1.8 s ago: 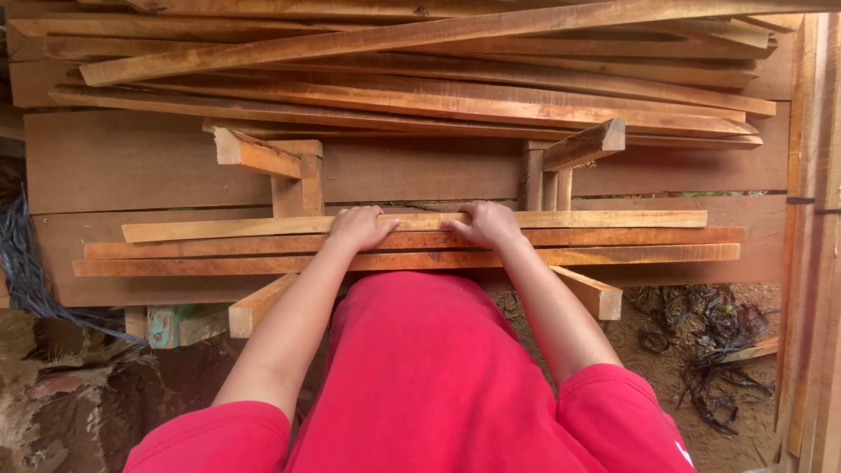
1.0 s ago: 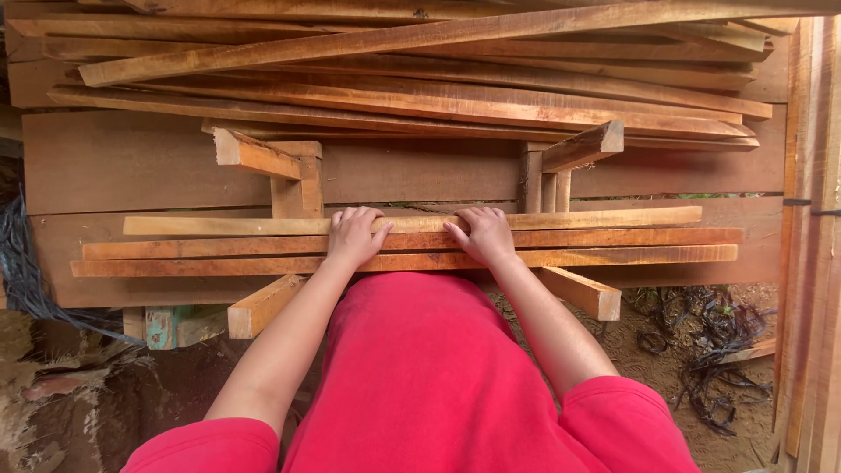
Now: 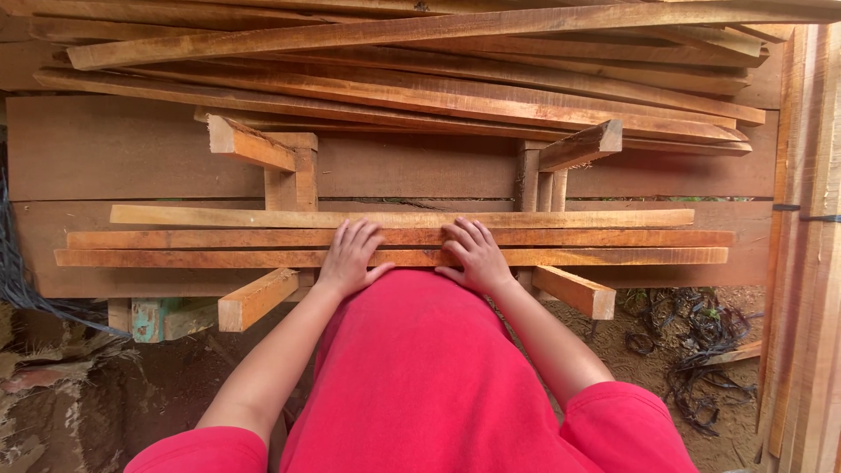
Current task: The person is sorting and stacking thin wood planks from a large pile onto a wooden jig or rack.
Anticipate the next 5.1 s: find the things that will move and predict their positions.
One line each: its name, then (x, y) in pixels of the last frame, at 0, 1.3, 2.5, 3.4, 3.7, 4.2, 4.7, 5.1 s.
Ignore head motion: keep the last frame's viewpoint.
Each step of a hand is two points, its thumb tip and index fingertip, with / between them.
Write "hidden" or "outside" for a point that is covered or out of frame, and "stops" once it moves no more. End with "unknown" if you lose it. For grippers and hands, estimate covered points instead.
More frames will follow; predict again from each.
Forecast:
short pale wood plank: (407, 219) (407, 219) (407, 219) (410, 241) (423, 239) (406, 236) (414, 215) (417, 218)
orange plank with dark knots: (403, 236) (414, 179) (414, 214) (408, 209) (411, 218) (412, 252) stops
orange wood plank: (397, 258) (397, 258) (397, 258) (397, 258) (397, 258) (397, 258) (397, 258) (406, 281)
left hand: (393, 263)/(383, 236) (381, 193)/(384, 168) (390, 226)/(378, 204) (399, 217)/(398, 199) (402, 212)/(394, 214) (410, 252)/(394, 240) (403, 228)/(399, 204) (392, 286)/(384, 244)
right hand: (435, 269)/(446, 244) (458, 196)/(456, 169) (444, 234)/(457, 203) (432, 250)/(440, 232) (430, 252)/(438, 230) (429, 248)/(438, 229) (432, 228)/(437, 204) (435, 287)/(441, 243)

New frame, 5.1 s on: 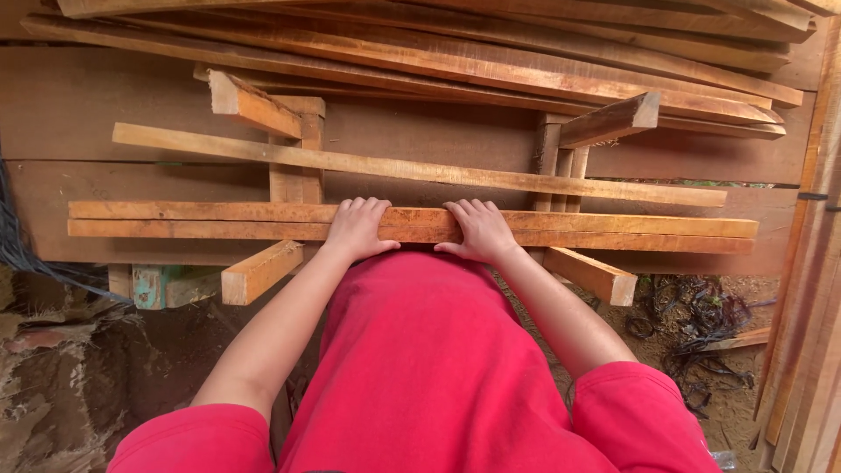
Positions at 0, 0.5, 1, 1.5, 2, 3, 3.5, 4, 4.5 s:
left hand: (394, 247)/(387, 203) (401, 246)/(385, 205) (398, 249)/(385, 206) (399, 217)/(394, 199) (397, 174)/(388, 149) (404, 205)/(387, 163) (390, 230)/(389, 164) (388, 228)/(385, 165) (408, 185)/(390, 170)
right hand: (439, 249)/(447, 203) (434, 238)/(449, 207) (434, 242)/(447, 208) (443, 195)/(454, 173) (461, 173)/(468, 161) (451, 194)/(471, 175) (428, 229)/(445, 167) (426, 224)/(444, 164) (439, 179)/(446, 160)

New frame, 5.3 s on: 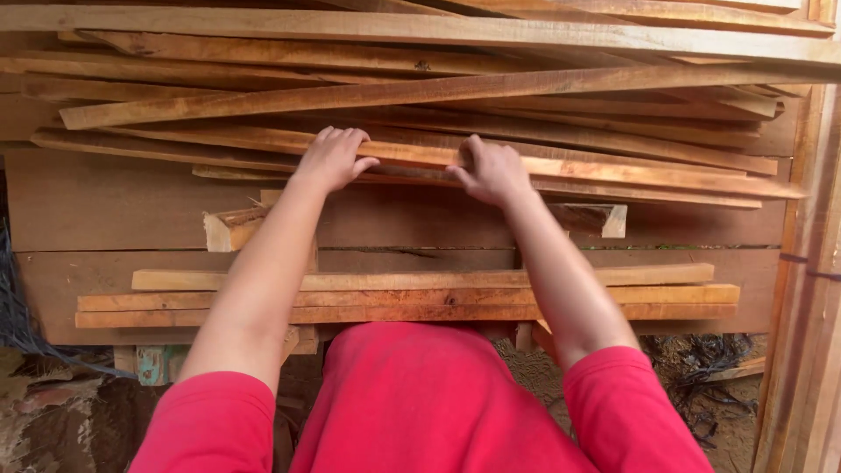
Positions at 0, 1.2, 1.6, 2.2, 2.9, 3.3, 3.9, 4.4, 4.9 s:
plank with tapered ends: (434, 155) outside outside (405, 276) (411, 283) (416, 294) (407, 306) (408, 314) (406, 336)
left hand: (371, 163)/(361, 142) (370, 268)/(360, 238) (373, 301)/(352, 269) (374, 240)/(371, 218) (386, 253)/(374, 243) (388, 260)/(372, 246) (382, 275)/(381, 250) (377, 286)/(382, 259) (386, 309)/(386, 287)
right hand: (454, 170)/(468, 151) (468, 270)/(490, 239) (456, 298)/(467, 266) (440, 245)/(446, 221) (438, 257)/(453, 243) (443, 264)/(461, 247) (451, 277)/(454, 251) (451, 288)/(449, 267) (440, 298)/(445, 276)

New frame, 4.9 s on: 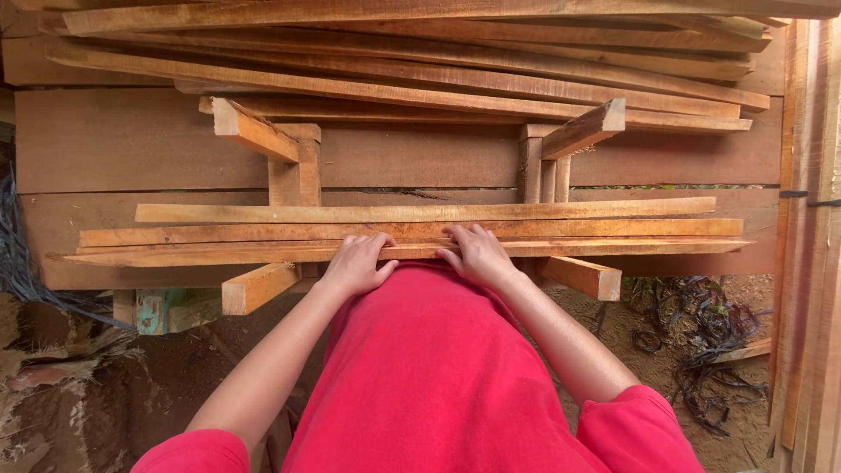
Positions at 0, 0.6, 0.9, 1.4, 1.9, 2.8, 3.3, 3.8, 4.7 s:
short pale wood plank: (426, 213) (426, 213) (426, 213) (426, 213) (426, 213) (424, 205) (425, 235) stops
long plank with dark bark side: (401, 93) (401, 93) (401, 93) (401, 93) (401, 93) (401, 93) (401, 93) (398, 105) (431, 130)
left hand: (389, 266)/(389, 246) (388, 260)/(391, 237) (389, 259)/(391, 237) (391, 263)/(390, 251) (390, 263)/(395, 240) (399, 214)/(389, 198) (397, 211)/(389, 217) (354, 131)/(349, 113) (408, 150)/(359, 180)
right hand: (442, 252)/(446, 233) (447, 262)/(444, 238) (446, 260)/(445, 237) (439, 258)/(451, 246) (449, 261)/(444, 237) (452, 210)/(464, 197) (456, 177)/(465, 161) (459, 145)/(463, 127) (495, 162)/(527, 172)

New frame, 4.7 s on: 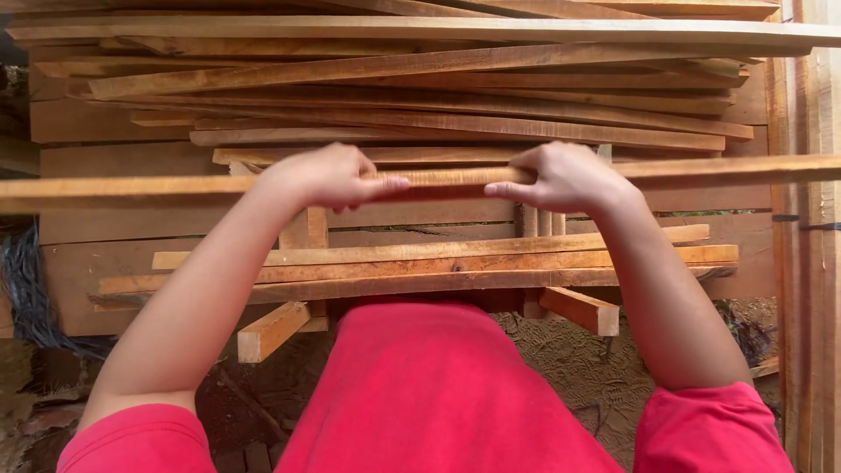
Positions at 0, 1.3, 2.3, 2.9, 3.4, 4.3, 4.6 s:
long plank with dark bark side: (427, 181) (420, 218) (417, 262) (414, 280) stops
left hand: (407, 183)/(360, 209) (398, 220)/(387, 223) (394, 266)/(388, 247) (391, 287)/(384, 273) (394, 287)/(389, 275) (398, 286)/(394, 270) (397, 293)/(394, 270)
right hand: (493, 191)/(524, 198) (450, 216)/(459, 215) (446, 262)/(455, 246) (446, 284)/(455, 271) (446, 288)/(455, 274) (440, 281)/(439, 268) (437, 289)/(438, 266)

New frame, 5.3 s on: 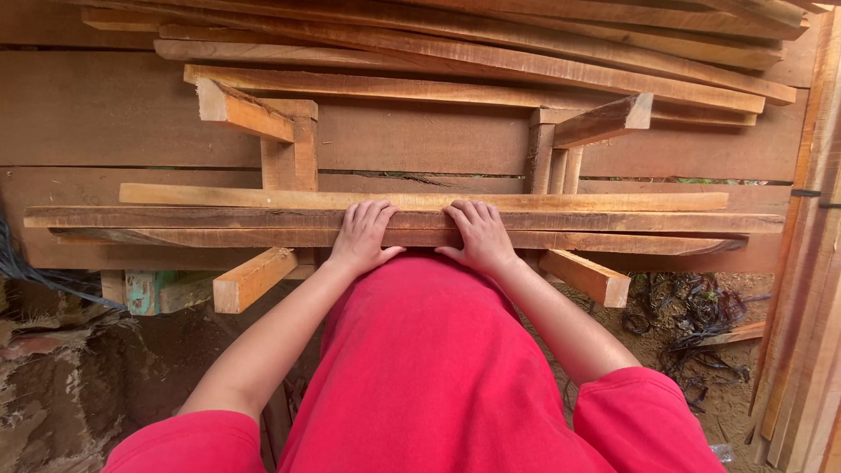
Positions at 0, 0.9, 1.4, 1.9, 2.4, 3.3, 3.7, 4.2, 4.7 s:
short pale wood plank: (423, 201) (425, 202) (430, 222) stops
long plank with dark bark side: (410, 219) (416, 236) stops
long tan wood plank: outside outside outside outside (439, 6) (438, 179) (424, 182) (425, 178) (423, 208)
left hand: (397, 250)/(396, 208) (392, 201)/(387, 198) (389, 198)/(386, 203) (358, 31)/(360, 14) (361, 51)/(349, 20) (391, 198)/(365, 166) (400, 191)/(388, 174) (402, 192)/(390, 171) (395, 196)/(382, 203)
right hand: (443, 251)/(445, 208) (444, 210)/(458, 195) (443, 177)/(455, 178) (493, 32)/(506, 16) (513, 14)/outside (497, 201)/(501, 162) (463, 194)/(470, 163) (456, 193)/(468, 172) (453, 209)/(470, 204)

